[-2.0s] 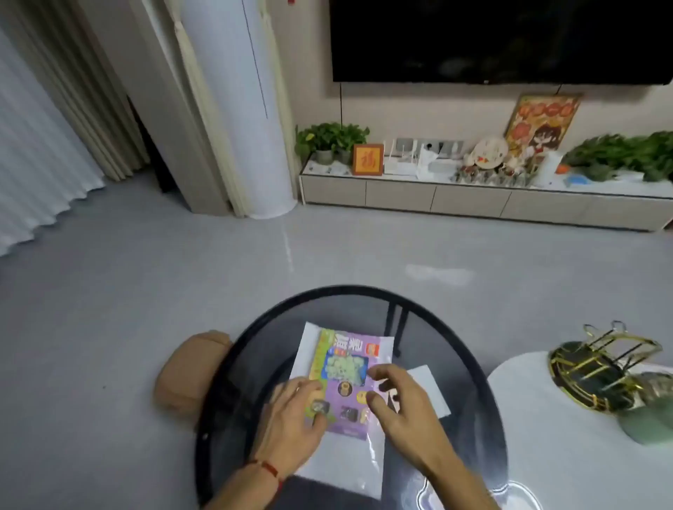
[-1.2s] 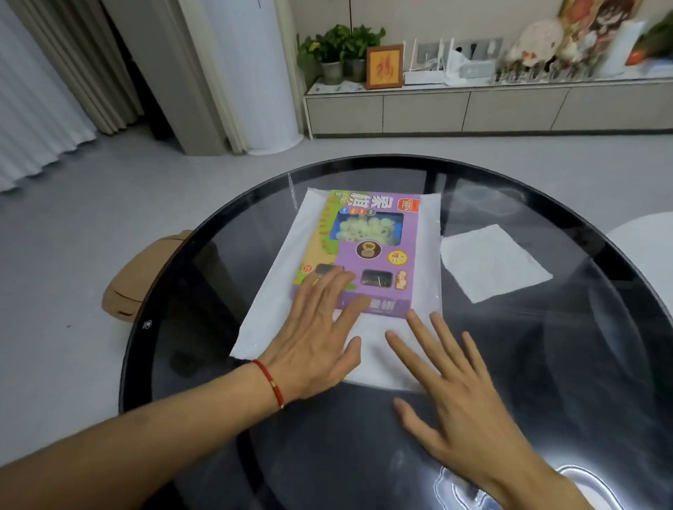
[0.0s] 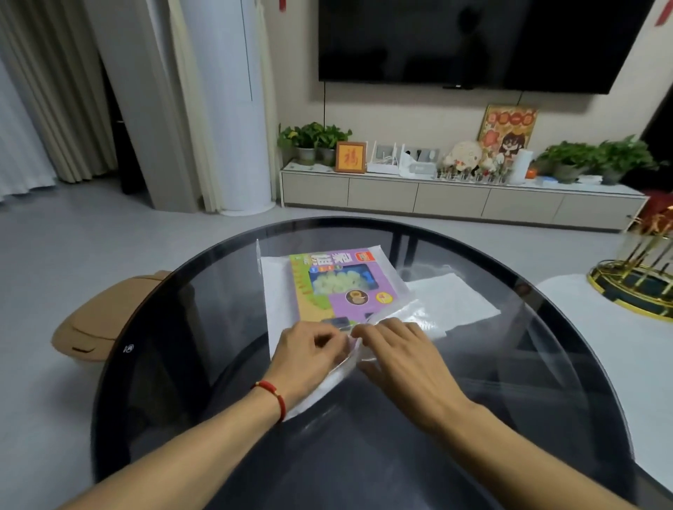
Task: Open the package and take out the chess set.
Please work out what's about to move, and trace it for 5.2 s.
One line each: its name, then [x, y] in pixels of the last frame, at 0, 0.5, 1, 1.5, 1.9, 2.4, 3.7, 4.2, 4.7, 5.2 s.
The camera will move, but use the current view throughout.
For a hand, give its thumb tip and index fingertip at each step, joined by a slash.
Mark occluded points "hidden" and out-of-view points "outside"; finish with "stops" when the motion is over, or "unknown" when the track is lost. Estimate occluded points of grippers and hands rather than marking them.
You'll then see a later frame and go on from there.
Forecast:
clear and white plastic bag: [336, 305] [344, 319] [354, 326] [337, 344] [327, 336] [326, 338] [298, 349] [295, 344] [284, 343] [263, 338]
purple chess set box: [345, 290] [352, 306] [350, 304] [326, 326] [317, 316] [318, 323] [352, 351] [388, 349] [383, 348] [381, 373]
blue chess case with clear lid: [342, 280] [345, 285] [339, 283] [306, 304] [294, 300] [302, 308] [330, 340] [357, 339] [353, 337] [352, 362]
left hand: [348, 335]/[341, 356] [348, 317]/[352, 334] [335, 329]/[337, 309] [277, 307]/[267, 290] [246, 301]/[224, 292] [229, 296]/[233, 300] [286, 307]/[291, 291] [280, 314]/[281, 297] [277, 319]/[278, 301] [349, 306]/[352, 288]
right hand: [364, 372]/[357, 342] [384, 423]/[395, 407] [405, 339]/[391, 343] [423, 361]/[405, 351] [383, 357]/[383, 353] [367, 339]/[378, 346] [403, 350]/[409, 349] [443, 335]/[438, 333] [442, 327]/[439, 316] [429, 340]/[419, 334]

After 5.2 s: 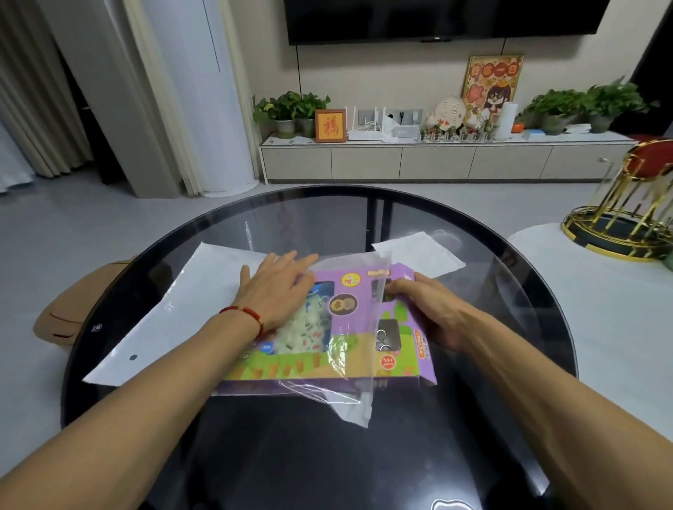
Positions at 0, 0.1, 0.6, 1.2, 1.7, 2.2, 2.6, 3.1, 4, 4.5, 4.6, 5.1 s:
clear and white plastic bag: [237, 310] [230, 308] [227, 325] [200, 295] [186, 266] [295, 284] [292, 299] [369, 297] outside [642, 362] stops
purple chess set box: [328, 328] [338, 328] [449, 331] [443, 333] [342, 388] [327, 393] [327, 393] [327, 393] [327, 393] [308, 376] [304, 355] [267, 308]
blue chess case with clear lid: [305, 321] [310, 319] [411, 311] [416, 295] [327, 345] [298, 365] [298, 365] [298, 365] [298, 365] [306, 334] [301, 321] [280, 283]
left hand: [308, 270]/[314, 253] [310, 269]/[312, 258] [280, 284]/[281, 262] [266, 364]/[268, 319] [206, 311]/[227, 299] [269, 343]/[285, 333] [223, 287]/[222, 291] [287, 281]/[279, 260] [518, 341]/[543, 334] [336, 395]/[347, 341] [335, 373]/[343, 323] [307, 307]/[315, 282]
right hand: [384, 296]/[377, 291] [392, 293]/[385, 289] [509, 288]/[503, 287] [503, 308]/[504, 295] [420, 356]/[417, 349] [430, 290]/[441, 301] [370, 283]/[380, 301] [458, 256]/[450, 246] [654, 356]/[656, 340] [411, 350]/[441, 387] [399, 343]/[411, 370] [331, 298]/[320, 284]

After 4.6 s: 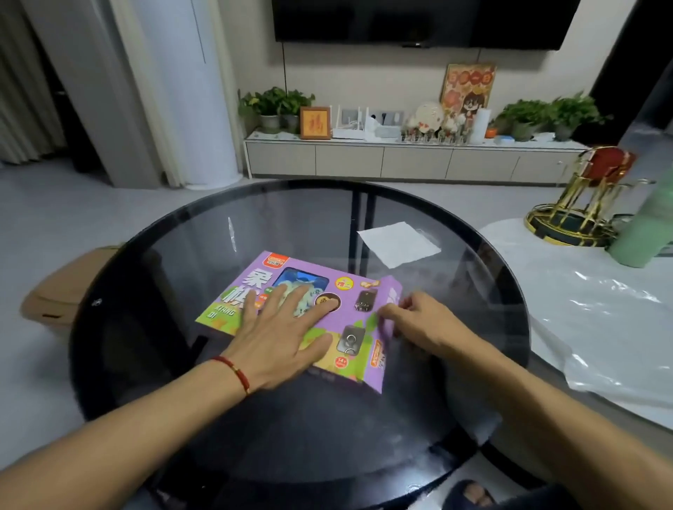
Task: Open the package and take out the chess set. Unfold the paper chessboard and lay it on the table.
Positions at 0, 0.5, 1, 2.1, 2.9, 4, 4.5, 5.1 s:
purple chess set box: [303, 313] [270, 278] [272, 276] [201, 276] [193, 208] [389, 192] stops
clear plastic tray: hidden hidden hidden [316, 298] [307, 306] [307, 306] [307, 306] [306, 314]
blue chess case with clear lid: [297, 291] [277, 259] [272, 262] [300, 291] [291, 295] [291, 295] [291, 295] [290, 304]
metal ring puzzle: hidden hidden hidden [365, 280] [369, 297] [369, 297] [369, 297] [361, 294]
metal ring puzzle: hidden hidden hidden [360, 318] [374, 335] [374, 335] [374, 335] [366, 335]
folded paper chessboard: hidden hidden hidden [333, 296] [344, 314] [344, 314] [344, 314] [333, 311]
left hand: [328, 334]/[333, 294] [302, 279]/[307, 260] [323, 300]/[321, 272] [251, 315]/[239, 269] [236, 256]/[225, 225] [444, 206]/[417, 178] [349, 258]/[346, 237] [300, 318]/[310, 286]
right hand: [382, 310]/[393, 334] [323, 272]/[312, 261] [347, 276]/[356, 272] [357, 303]/[367, 302] [369, 285]/[385, 262] [401, 261]/[402, 265] [387, 260]/[385, 257] [337, 300]/[343, 275]

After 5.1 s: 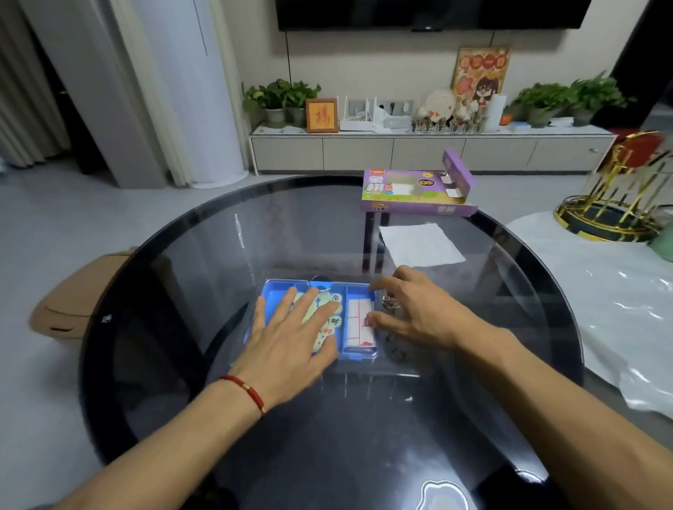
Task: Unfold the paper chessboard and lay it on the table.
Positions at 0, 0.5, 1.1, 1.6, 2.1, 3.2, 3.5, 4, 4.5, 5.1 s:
clear plastic tray: [331, 328] [326, 341] [317, 327] [318, 317] [320, 303] [308, 297] [309, 297] [309, 295] [310, 295] [308, 304]
blue chess case with clear lid: [316, 319] [312, 319] [308, 307] [310, 302] [310, 294] [297, 291] stops
metal ring puzzle: [390, 304] [385, 306] [379, 309] [387, 295] [404, 222] [377, 219] stops
metal ring puzzle: [397, 349] [379, 377] [367, 355] [372, 345] [375, 330] [378, 316] [394, 231] [394, 217] [401, 215] [401, 215]
white tissue: [421, 245] [421, 245] [421, 245] [421, 245] [421, 245] [421, 245] [421, 245] [421, 245] [468, 241] [488, 241]
folded paper chessboard: [360, 323] [351, 346] [343, 323] [345, 316] [346, 304] [338, 296] stops
left hand: [329, 336]/[335, 297] [314, 335]/[324, 322] [292, 319]/[306, 299] [293, 313]/[306, 298] [298, 305]/[301, 291] [302, 307]/[295, 290] [302, 307]/[294, 291] [301, 307]/[291, 290] [300, 308]/[291, 292] [303, 309]/[299, 293]
right hand: [366, 312]/[369, 284] [344, 301]/[342, 286] [387, 306]/[389, 310] [365, 303]/[377, 300] [402, 216]/[400, 222] [355, 322]/[368, 321] [396, 230]/[400, 237] [403, 210]/[399, 212] [462, 247]/[466, 249] [352, 288]/[357, 279]

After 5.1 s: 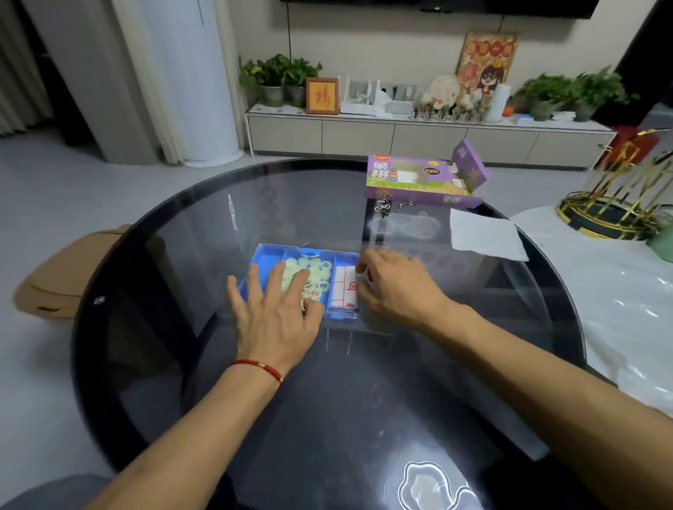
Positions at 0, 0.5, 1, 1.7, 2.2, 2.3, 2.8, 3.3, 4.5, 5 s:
clear plastic tray: [316, 292] [331, 329] [345, 341] [348, 319] [372, 330] [372, 330] [372, 330] [377, 326] [302, 177] [314, 166]
blue chess case with clear lid: [303, 281] [322, 297] [326, 284] [434, 223] [485, 239] [480, 253] [462, 293] [468, 291] stops
small white paper slip: hidden hidden hidden [352, 321] [345, 325] [345, 299] [419, 214] [422, 220] stops
folded paper chessboard: [344, 288] [332, 328] [339, 317] [431, 238] [481, 259] [480, 278] [465, 325] [478, 320] stops
left hand: [309, 298]/[302, 280] [280, 287]/[265, 276] [280, 280]/[270, 276] [345, 320]/[339, 300] [338, 330]/[334, 305] [340, 308]/[338, 283] [409, 221]/[405, 210] [360, 281]/[375, 277] [296, 205]/[283, 190] [274, 186]/[270, 174]
right hand: [359, 277]/[363, 268] [365, 279]/[369, 284] [342, 260]/[361, 273] [468, 212]/[472, 221] [515, 233]/[520, 238] [509, 245]/[513, 248] [496, 279]/[504, 281] [461, 265]/[465, 259] [341, 289]/[350, 292] [336, 290]/[331, 272]

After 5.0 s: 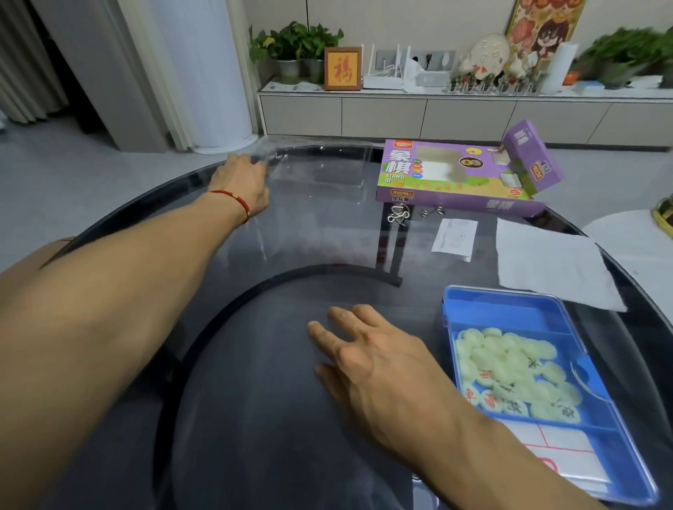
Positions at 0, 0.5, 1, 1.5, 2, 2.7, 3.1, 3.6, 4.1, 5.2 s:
blue chess case with clear lid: [531, 384] [531, 384] [521, 384] [339, 413] [319, 387] [317, 377] [307, 424] [314, 400] [303, 375] [191, 268]
folded paper chessboard: [557, 454] [557, 454] [536, 458] [307, 504] [259, 434] [257, 422] [240, 471] [249, 462] [427, 369] [311, 390]
left hand: [258, 186]/[255, 170] [276, 227]/[271, 196] [320, 449]/[330, 367] [358, 469]/[332, 369] [315, 453]/[332, 348] [316, 438]/[326, 340] [276, 285]/[292, 290] [224, 313]/[234, 312] [191, 322]/[187, 314] [64, 296]/[45, 316]
right hand: [316, 360]/[315, 323] [316, 354]/[311, 310] [557, 349]/[561, 323] [463, 380]/[458, 387] [357, 424]/[343, 398] [360, 412]/[357, 397] [394, 416]/[397, 425] [301, 378]/[312, 379] [433, 318]/[441, 294] [335, 358]/[345, 327]

